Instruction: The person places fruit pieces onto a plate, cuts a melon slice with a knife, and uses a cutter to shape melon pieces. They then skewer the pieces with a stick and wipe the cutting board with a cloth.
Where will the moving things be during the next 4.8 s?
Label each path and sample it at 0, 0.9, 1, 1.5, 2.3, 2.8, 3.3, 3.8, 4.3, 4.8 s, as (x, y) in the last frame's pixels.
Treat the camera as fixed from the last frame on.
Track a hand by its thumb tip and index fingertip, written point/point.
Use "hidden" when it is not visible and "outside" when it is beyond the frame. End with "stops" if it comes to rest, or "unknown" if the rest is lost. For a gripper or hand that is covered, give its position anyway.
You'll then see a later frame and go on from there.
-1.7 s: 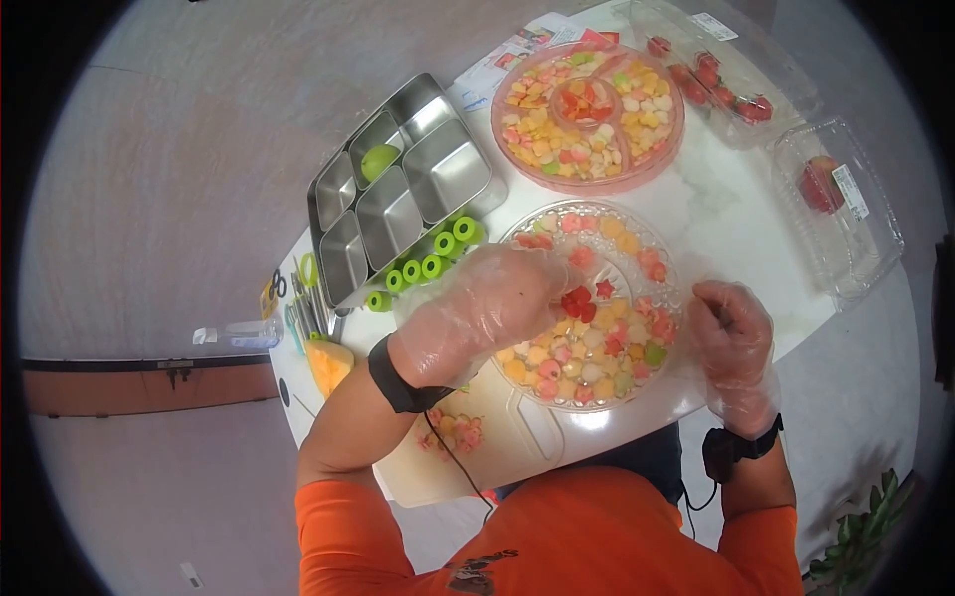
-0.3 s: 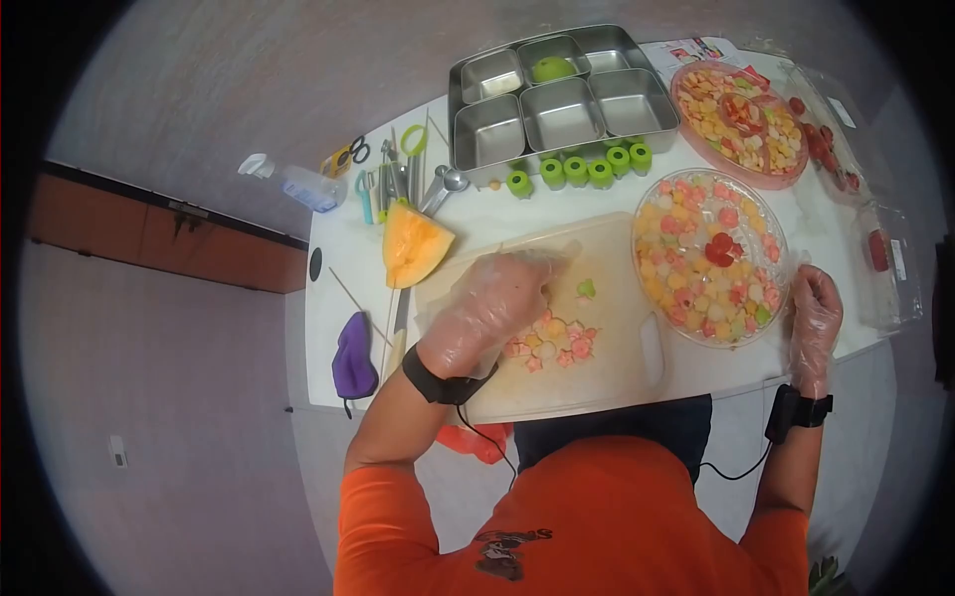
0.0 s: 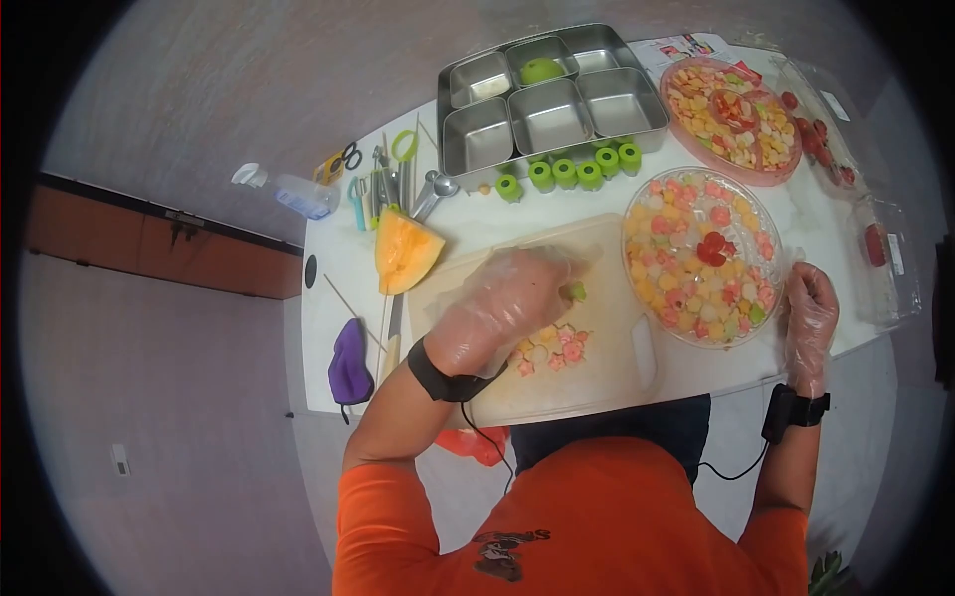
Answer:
green star-shaped fruit piece: (576, 292) (644, 232) (652, 226) (688, 192) (702, 215) stops
pale yellow melon piece: hidden hidden hidden hidden hidden hidden hidden hidden (538, 305) (618, 232)
left hand: (559, 296)/(576, 264) (576, 306)/(587, 294) (577, 307)/(581, 294) (686, 193)/(688, 181) (702, 192)/(703, 181) (695, 197)/(677, 174) (516, 306)/(534, 268) (529, 304)/(551, 282) (531, 302)/(530, 294) (603, 228)/(618, 209)

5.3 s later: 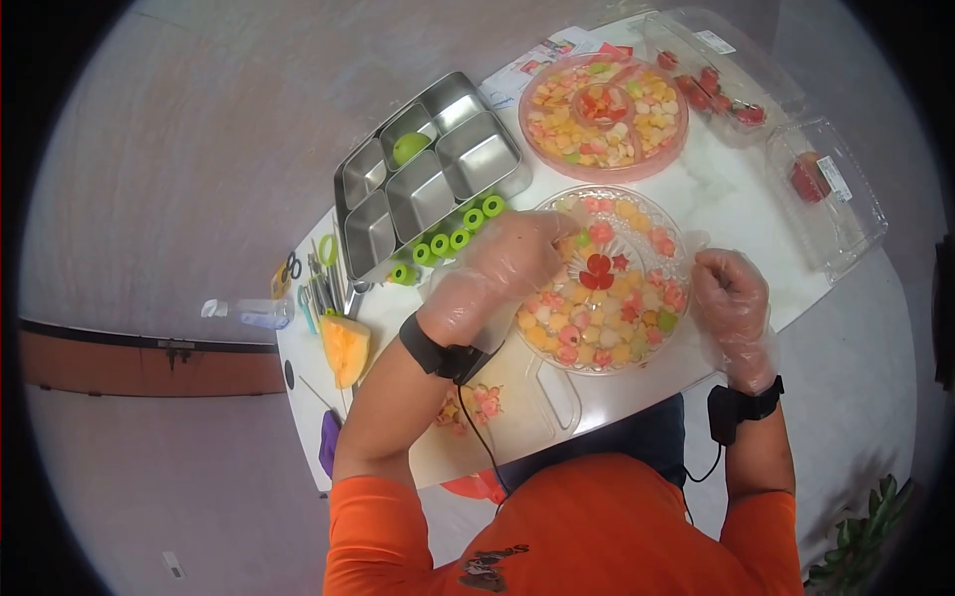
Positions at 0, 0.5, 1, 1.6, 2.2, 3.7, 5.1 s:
left hand: (551, 253)/(569, 230) (546, 267)/(560, 242) (529, 316)/(545, 295) (465, 344)/(459, 307) (441, 415)/(440, 378) (431, 400)/(421, 377) (436, 398)/(427, 379)
right hand: (701, 269)/(702, 263) (701, 269)/(702, 263) (699, 269)/(701, 261) (701, 266)/(699, 257) (717, 258)/(720, 240) (473, 413)/(462, 395) (541, 411)/(499, 384)

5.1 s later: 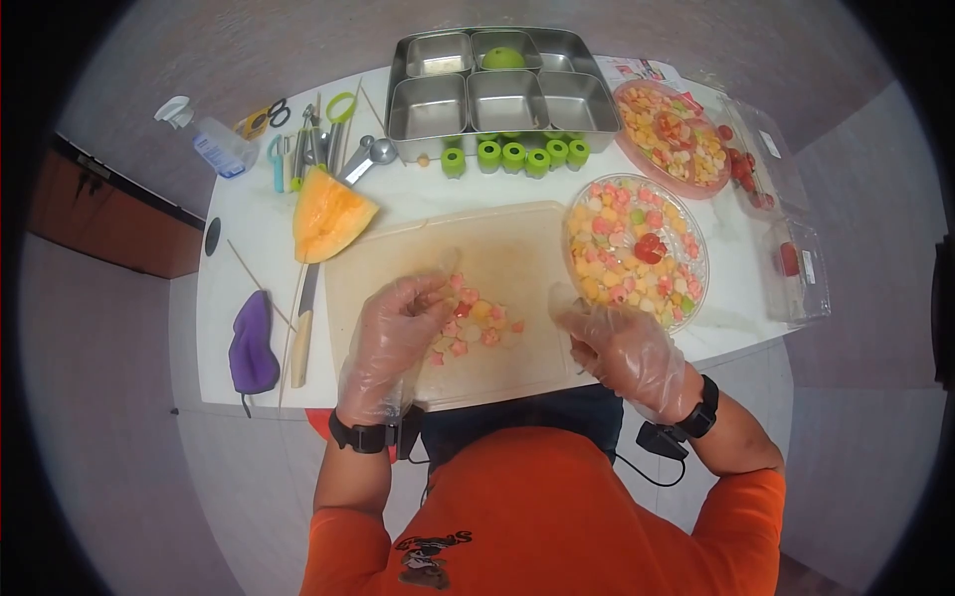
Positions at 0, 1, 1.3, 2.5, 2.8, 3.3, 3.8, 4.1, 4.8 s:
left hand: (447, 307)/(443, 281) (448, 307)/(442, 283) (445, 307)/(442, 284) (443, 304)/(442, 281) (421, 280)/(414, 262) (419, 281)/(408, 260) (422, 280)/(416, 261) stops
right hand: (590, 344)/(565, 303) (590, 342)/(571, 317) (590, 335)/(576, 315) (657, 175)/(651, 157) (549, 253)/(537, 220) (453, 272)/(448, 259) (644, 190)/(645, 190) (648, 191)/(648, 193) (504, 308)/(498, 278)

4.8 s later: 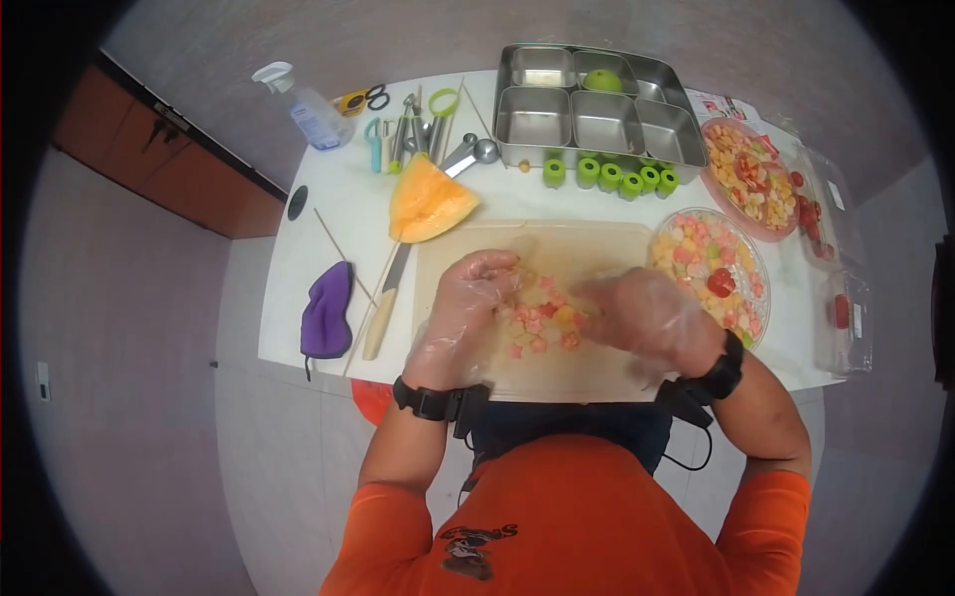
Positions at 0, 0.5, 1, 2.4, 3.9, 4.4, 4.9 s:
right hand: (591, 315)/(588, 287) (570, 317)/(578, 307) (566, 319)/(572, 305) (740, 241)/(745, 254) (553, 313)/(564, 298) (549, 301)/(560, 302) (705, 246)/(700, 250)

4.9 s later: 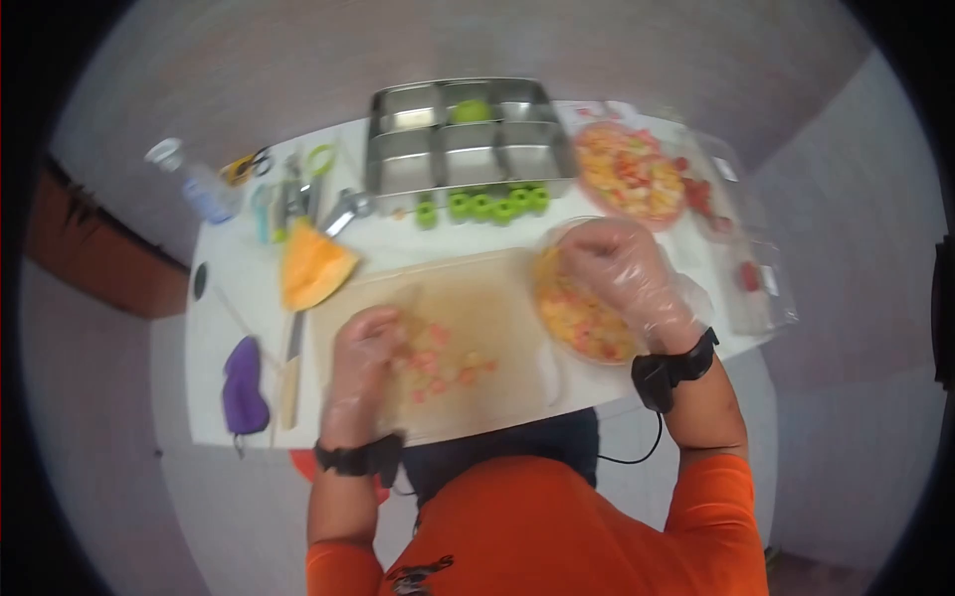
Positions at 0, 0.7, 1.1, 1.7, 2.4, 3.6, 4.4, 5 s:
right hand: (571, 261)/(568, 266) (628, 259)/(634, 258) (648, 239)/(650, 233) (441, 355)/(452, 341) (447, 352)/(454, 344) (448, 354)/(455, 346) (478, 354)/(487, 345) (479, 376)/(483, 362)

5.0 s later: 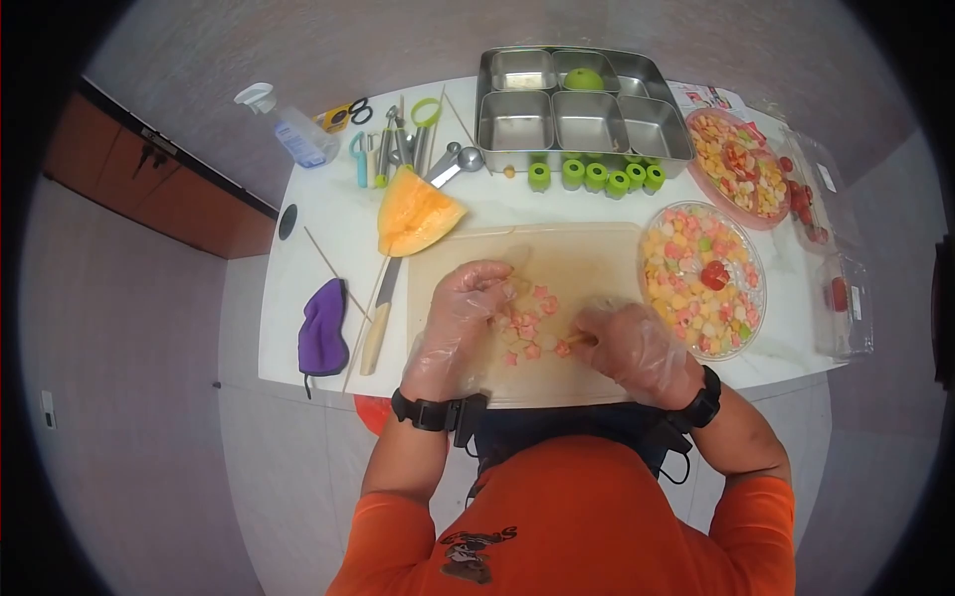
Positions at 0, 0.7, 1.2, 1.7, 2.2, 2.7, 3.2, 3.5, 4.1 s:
right hand: (582, 347)/(586, 332) (764, 254)/(764, 261) (743, 259)/(747, 264) (627, 371)/(626, 332) (593, 387)/(595, 356) (592, 411)/(595, 390) (608, 383)/(610, 381) (691, 339)/(694, 338) (762, 253)/(759, 262)

